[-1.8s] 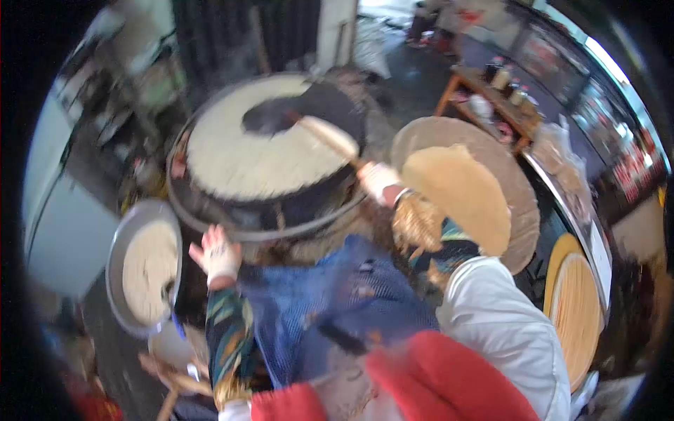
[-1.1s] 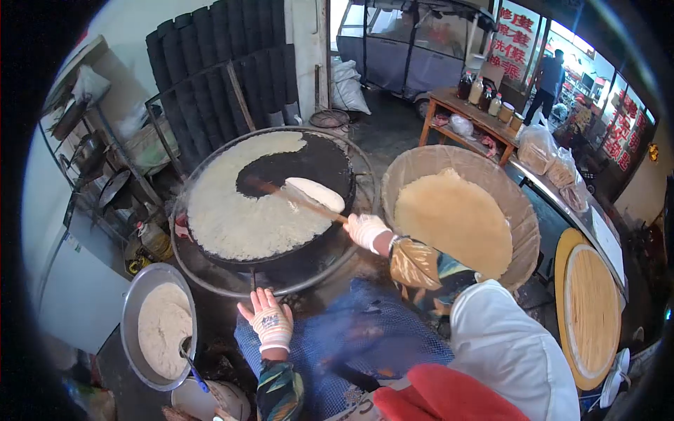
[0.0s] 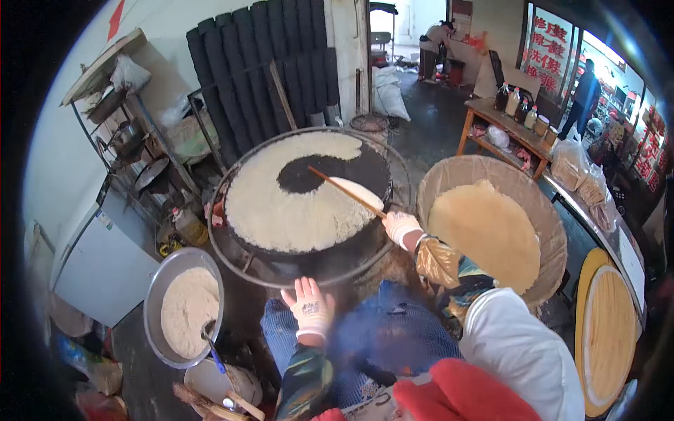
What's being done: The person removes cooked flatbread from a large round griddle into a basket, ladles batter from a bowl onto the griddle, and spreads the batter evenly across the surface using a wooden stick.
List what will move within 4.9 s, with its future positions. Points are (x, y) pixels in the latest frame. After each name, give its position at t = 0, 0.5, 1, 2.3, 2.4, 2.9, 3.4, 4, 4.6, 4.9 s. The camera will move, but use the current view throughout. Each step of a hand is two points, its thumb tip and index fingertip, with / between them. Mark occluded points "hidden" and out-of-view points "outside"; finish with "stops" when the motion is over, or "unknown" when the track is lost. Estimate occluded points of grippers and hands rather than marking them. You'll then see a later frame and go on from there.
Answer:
flat wooden spreading stick: (349, 193) (329, 218) (355, 198) (333, 206) (349, 196) (336, 211) (347, 196) (329, 210) (319, 220) (373, 262)
left hand: (327, 297)/(309, 280) (307, 297)/(290, 281) (285, 296)/(269, 281) (291, 297)/(274, 283) (288, 298)/(272, 283) (306, 292)/(290, 277) (304, 298)/(289, 282) (327, 296)/(312, 279) (293, 297)/(280, 282) (315, 295)/(301, 280)
right hand: (383, 221)/(391, 222) (379, 230)/(388, 230) (393, 223)/(402, 224) (381, 225)/(388, 226) (384, 224)/(391, 226) (381, 231)/(389, 231) (382, 226)/(391, 227) (377, 232)/(386, 233) (370, 245)/(379, 245) (431, 291)/(437, 288)

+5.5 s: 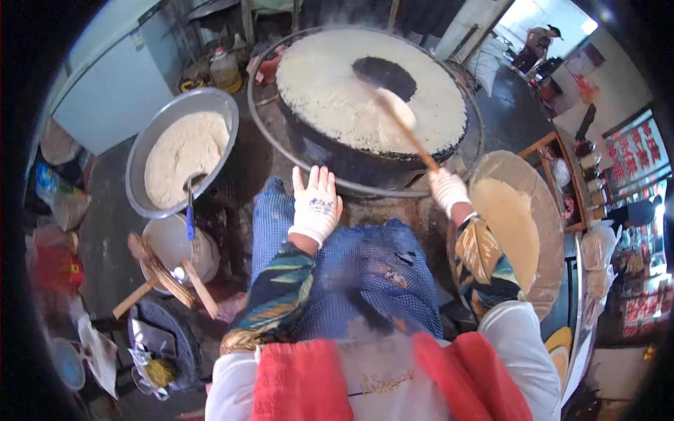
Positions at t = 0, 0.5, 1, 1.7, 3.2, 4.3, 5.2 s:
flat wooden spreading stick: (405, 131) (403, 117) (412, 120) (413, 111) (427, 113) (420, 115) (415, 132)
right hand: (430, 171)/(438, 176) (438, 171)/(446, 174) (440, 169)/(448, 174) (444, 156)/(450, 162) (450, 160)/(453, 166) (446, 161)/(453, 167) (457, 179)/(461, 186)

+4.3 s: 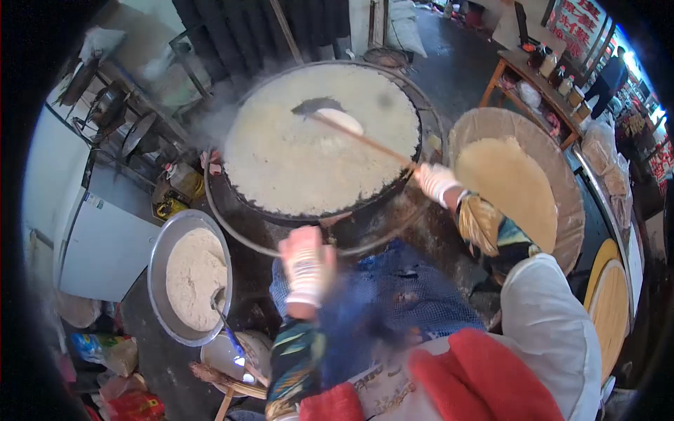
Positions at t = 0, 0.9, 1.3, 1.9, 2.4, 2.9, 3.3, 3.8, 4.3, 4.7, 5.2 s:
flat wooden spreading stick: (368, 142) (372, 161) (366, 133) (373, 155) (337, 156) (316, 164) (362, 180) (342, 196) (390, 188) (350, 173) (341, 168)
metal ladle with blue handle: (224, 320) (224, 320) (224, 320) (224, 320) (224, 320) (224, 320) (222, 327) (205, 286) (302, 150) (332, 152) (228, 214)
left hand: (327, 250)/(316, 233) (274, 256)/(274, 256) (232, 225)/(229, 217) (231, 229)/(231, 221) (390, 286)/(380, 264) (240, 326)/(223, 321) (242, 349)/(222, 345) (228, 326)/(238, 328) (321, 198)/(298, 177) (367, 179)/(367, 173) (233, 250)/(241, 253)
right hand: (415, 172)/(424, 172) (435, 183)/(441, 186) (412, 161)/(423, 163) (396, 210)/(393, 199) (354, 198)/(354, 188) (330, 221)/(329, 209) (372, 239)/(373, 225) (362, 246)/(360, 233) (400, 244)/(397, 231) (369, 234)/(364, 221) (398, 205)/(386, 195)

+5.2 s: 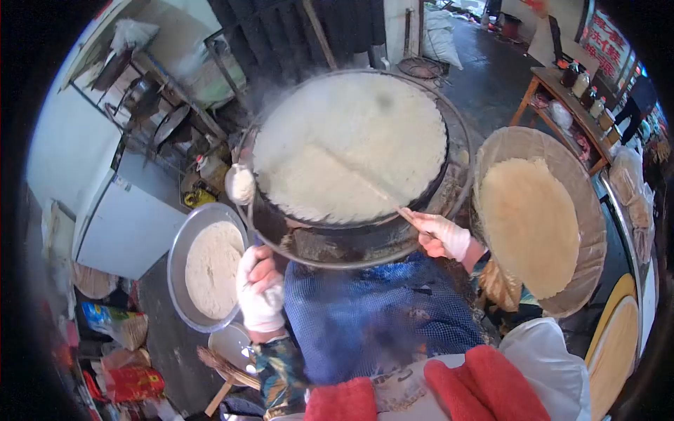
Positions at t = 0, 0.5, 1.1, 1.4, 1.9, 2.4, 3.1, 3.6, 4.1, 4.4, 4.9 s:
flat wooden spreading stick: (363, 181) (386, 157) (414, 144) (378, 184) (408, 139) (401, 150) (383, 211) (402, 124) (429, 114) (391, 189) (264, 357)
metal ladle with blue handle: (249, 216) (233, 308) stops
left hand: (249, 251)/(256, 255) (235, 318)/(239, 318) (265, 282)/(258, 258) (336, 267)/(331, 257) (385, 267)/(375, 256) (347, 267)/(341, 262) (361, 272)/(357, 260) (318, 259)/(319, 258) (252, 221)/(254, 209) (254, 221)/(258, 216) (358, 319)/(355, 327)
right hand: (416, 223)/(405, 211) (409, 204)/(408, 191) (415, 200)/(413, 190) (405, 235)/(401, 223) (448, 186)/(440, 169) (448, 199)/(440, 183) (455, 255)/(438, 241) (443, 160)/(436, 148) (454, 155)/(453, 143) (425, 262)/(423, 232) (305, 364)/(311, 362)

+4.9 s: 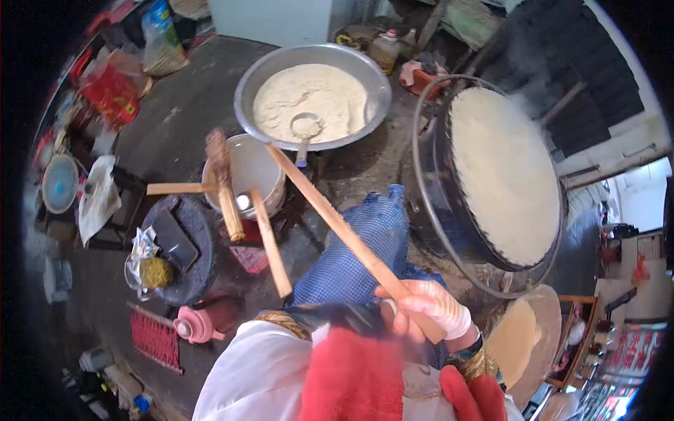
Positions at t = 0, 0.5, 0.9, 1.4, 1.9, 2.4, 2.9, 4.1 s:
flat wooden spreading stick: (348, 234) (261, 239) hidden hidden hidden hidden hidden hidden
long curved wooden scraper: (271, 242) (324, 261) (428, 291) (503, 284) (507, 277) (453, 206) (514, 291) (512, 284)
left hand: (395, 282)/(387, 285) (332, 350)/(328, 347) (368, 294)/(372, 283) (499, 314)/(523, 296) (505, 271)/(524, 248) (446, 185)/(460, 156) (512, 286)/(529, 268) (511, 280)/(532, 261)
right hand: (408, 292)/(383, 288) (256, 270)/(253, 277) (489, 385)/(452, 367) (450, 362)/(466, 348) (493, 336)/(487, 322) (455, 275)/(460, 255) (491, 343)/(491, 331) (488, 336)/(488, 325)

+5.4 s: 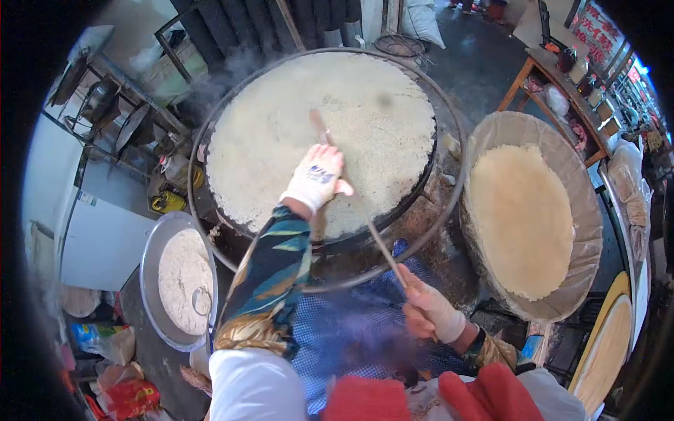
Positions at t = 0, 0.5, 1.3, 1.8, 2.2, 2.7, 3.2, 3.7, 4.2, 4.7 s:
long curved wooden scraper: (360, 210) (311, 230) (329, 252) (399, 232) (294, 258) (421, 214) (285, 233) (430, 214) (343, 231) (283, 246)
left hand: (354, 194)/(338, 156) (238, 274)/(218, 255) (377, 318)/(359, 292) (401, 221)/(387, 181) (278, 241)/(256, 211) (419, 213)/(415, 156) (279, 228)/(255, 191) (428, 209)/(421, 161) (338, 224)/(314, 181) (259, 282)/(242, 262)
right hand: (411, 291)/(399, 271) (373, 313)/(364, 286) (414, 343)/(406, 316) (437, 321)/(427, 301) (354, 312)/(343, 287) (441, 310)/(444, 284) (349, 296)/(339, 271) (449, 309)/(450, 285) (411, 304)/(392, 285) (374, 303)/(362, 278)

